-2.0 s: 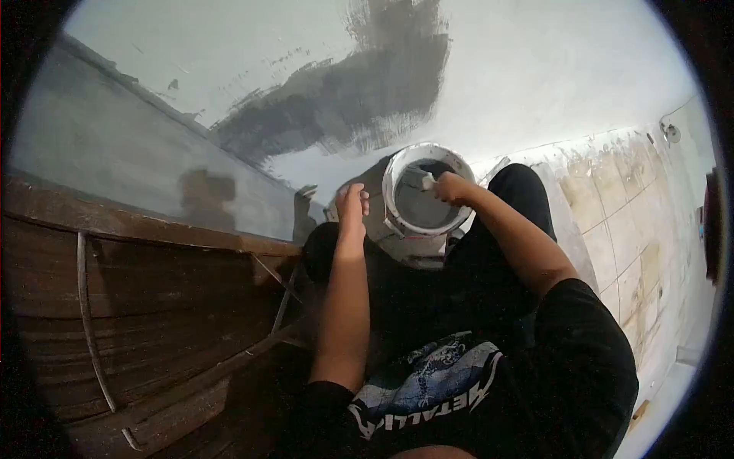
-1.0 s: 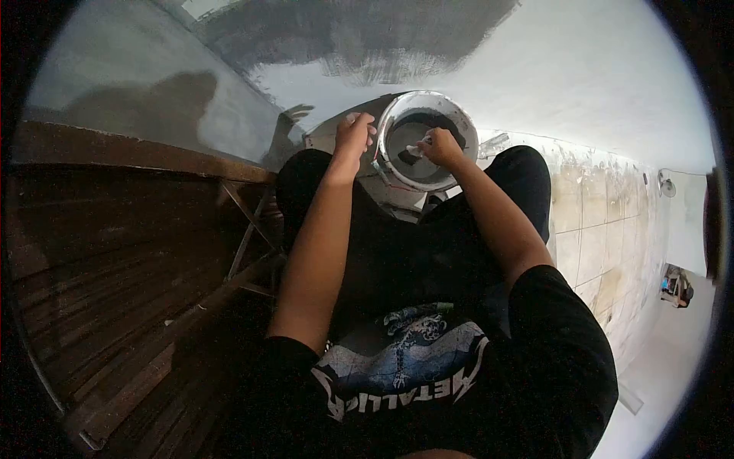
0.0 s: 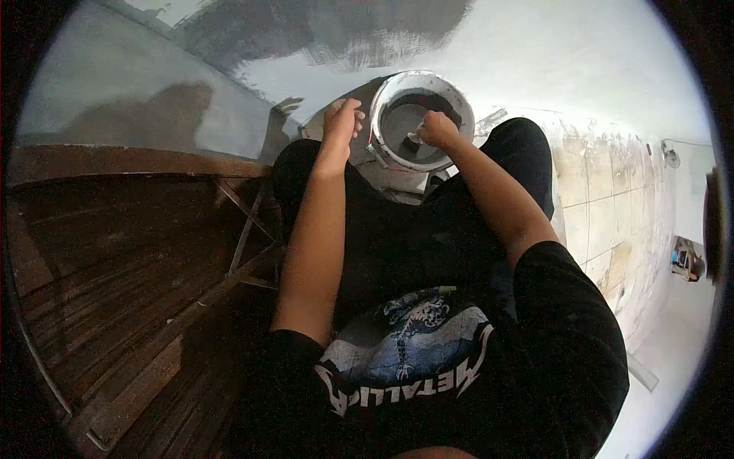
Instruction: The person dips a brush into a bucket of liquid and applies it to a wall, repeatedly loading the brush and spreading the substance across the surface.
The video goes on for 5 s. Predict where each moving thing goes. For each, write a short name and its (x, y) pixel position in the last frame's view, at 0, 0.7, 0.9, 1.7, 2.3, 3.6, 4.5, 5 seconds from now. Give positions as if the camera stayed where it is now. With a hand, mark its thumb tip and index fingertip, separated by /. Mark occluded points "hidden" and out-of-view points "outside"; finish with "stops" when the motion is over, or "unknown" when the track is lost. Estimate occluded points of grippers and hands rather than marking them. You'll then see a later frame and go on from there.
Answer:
white-handled paintbrush: (416, 137) (416, 136) (416, 137) (438, 115) (438, 131) (309, 99) (305, 96) (307, 91)
left hand: (358, 102)/(357, 105) (357, 102)/(357, 103) (357, 102)/(357, 103) (359, 106)/(357, 109) (425, 121)/(416, 131) (313, 107)/(320, 109) (310, 104)/(317, 111) (308, 96)/(318, 104)
right hand: (420, 130)/(429, 128) (420, 132)/(428, 127) (419, 131)/(428, 127) (451, 104)/(447, 110) (434, 152)/(427, 155) (428, 146)/(436, 147) (426, 147)/(433, 143) (426, 145)/(434, 141)

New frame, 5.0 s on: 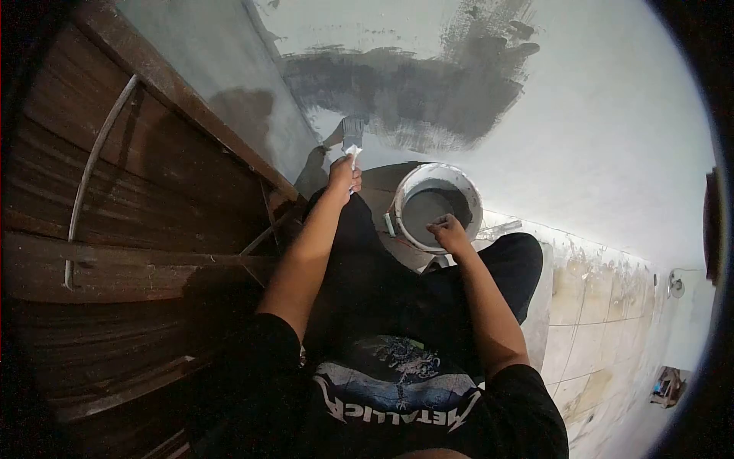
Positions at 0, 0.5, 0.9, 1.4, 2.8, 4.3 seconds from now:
white-handled paintbrush: (352, 150) (361, 147) (372, 146) (376, 144) (379, 150) (384, 154)
left hand: (351, 154)/(356, 164) (361, 154)/(363, 162) (370, 154)/(375, 161) (374, 151)/(379, 157) (337, 163)/(348, 170) (360, 155)/(361, 161)
right hand: (429, 226)/(437, 225) (437, 226)/(448, 225) (437, 225)/(449, 223) (439, 224)/(450, 223) (384, 162)/(371, 166) (383, 168)/(379, 169)

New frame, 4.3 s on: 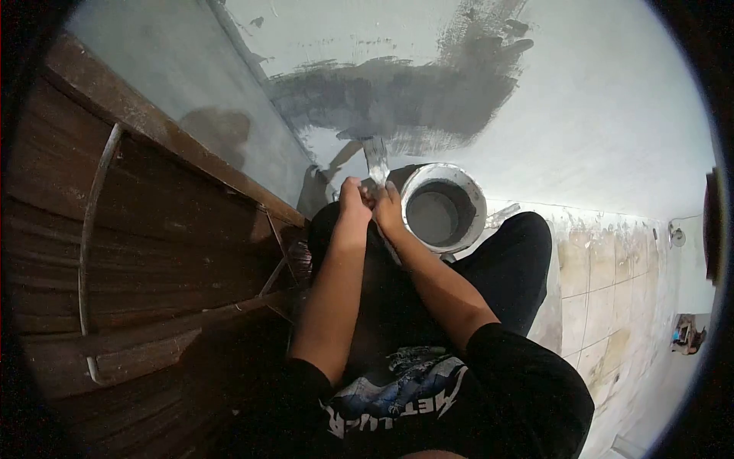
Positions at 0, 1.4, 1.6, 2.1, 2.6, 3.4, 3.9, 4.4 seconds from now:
white-handled paintbrush: (378, 170) (394, 175) (401, 157) (404, 153) (406, 160) (398, 156) (401, 159) (406, 149)
left hand: (355, 176)/(357, 182) (355, 173)/(359, 178) (357, 174)/(359, 178) (364, 172)/(365, 177) (363, 170)/(367, 173) (364, 171)/(368, 174) (368, 168)/(372, 173) (373, 166)/(378, 172)
right hand: (379, 185)/(376, 186) (396, 189)/(396, 192) (403, 171)/(402, 177) (400, 179)/(408, 172) (404, 178)/(407, 175) (397, 167)/(395, 179) (403, 177)/(396, 185) (405, 161)/(400, 165)

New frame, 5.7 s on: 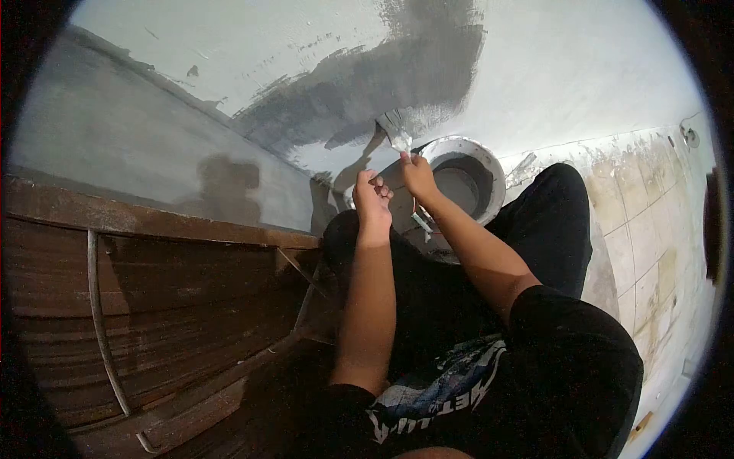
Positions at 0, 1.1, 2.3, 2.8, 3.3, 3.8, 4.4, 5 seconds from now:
white-handled paintbrush: (401, 140) (434, 161) (462, 200) (461, 198) (462, 196) (460, 182) (439, 151) (418, 138)
left hand: (368, 169)/(374, 173) (411, 177)/(406, 176) (430, 181)/(416, 172) (426, 181)/(414, 178) (424, 180)/(412, 178) (411, 171)/(403, 172) (400, 161)/(406, 168) (403, 161)/(408, 168)
right hand: (404, 154)/(407, 166) (449, 167)/(453, 164) (465, 195)/(472, 188) (464, 199)/(471, 190) (464, 189)/(472, 182) (478, 192)/(480, 196) (447, 171)/(445, 173) (427, 155)/(428, 157)

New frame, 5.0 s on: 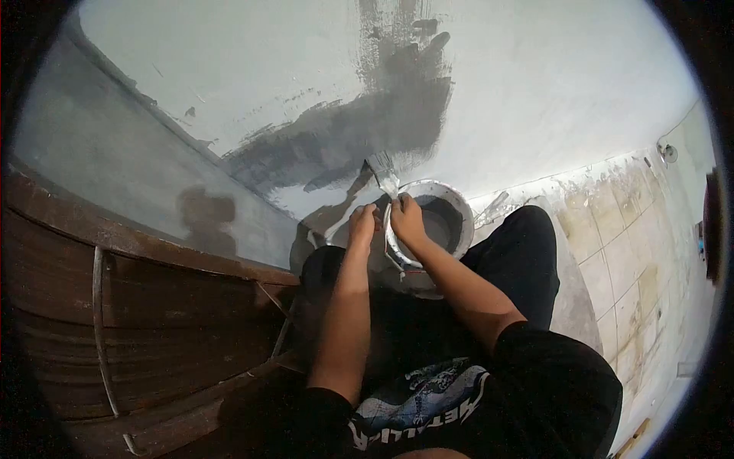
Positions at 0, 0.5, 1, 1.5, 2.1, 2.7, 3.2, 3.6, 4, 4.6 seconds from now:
white-handled paintbrush: (389, 184) (389, 180) (400, 195) (399, 183) (435, 233) (431, 249) (428, 248) (425, 244) (423, 223) (415, 193)
left hand: (374, 205)/(379, 212) (371, 210)/(374, 213) (374, 210)/(377, 217) (368, 207)/(371, 211) (377, 217)/(380, 223) (371, 216)/(380, 224) (370, 211)/(380, 220) (369, 212)/(379, 220) (360, 213)/(372, 220) (362, 209)/(373, 217)
right hand: (396, 200)/(397, 201) (397, 195)/(398, 194) (405, 212)/(403, 212) (403, 205)/(404, 207) (435, 234)/(443, 228) (437, 245)/(440, 242) (432, 242)/(436, 239) (432, 244)/(437, 244) (421, 233)/(421, 239) (416, 206)/(419, 211)

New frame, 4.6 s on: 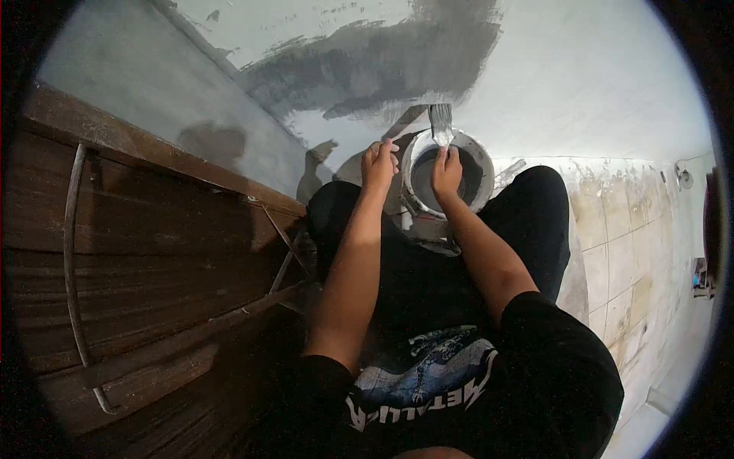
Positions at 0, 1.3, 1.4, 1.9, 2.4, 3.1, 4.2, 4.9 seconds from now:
white-handled paintbrush: (443, 134) (409, 131) (414, 138) (437, 132) (445, 123) (412, 123) (441, 140) (452, 130)
right hand: (442, 148)/(444, 154) (412, 143)/(418, 147) (418, 148)/(423, 153) (436, 144)/(438, 149) (444, 138)/(445, 142) (413, 136)/(418, 144) (446, 148)/(444, 152) (449, 160)/(459, 137)

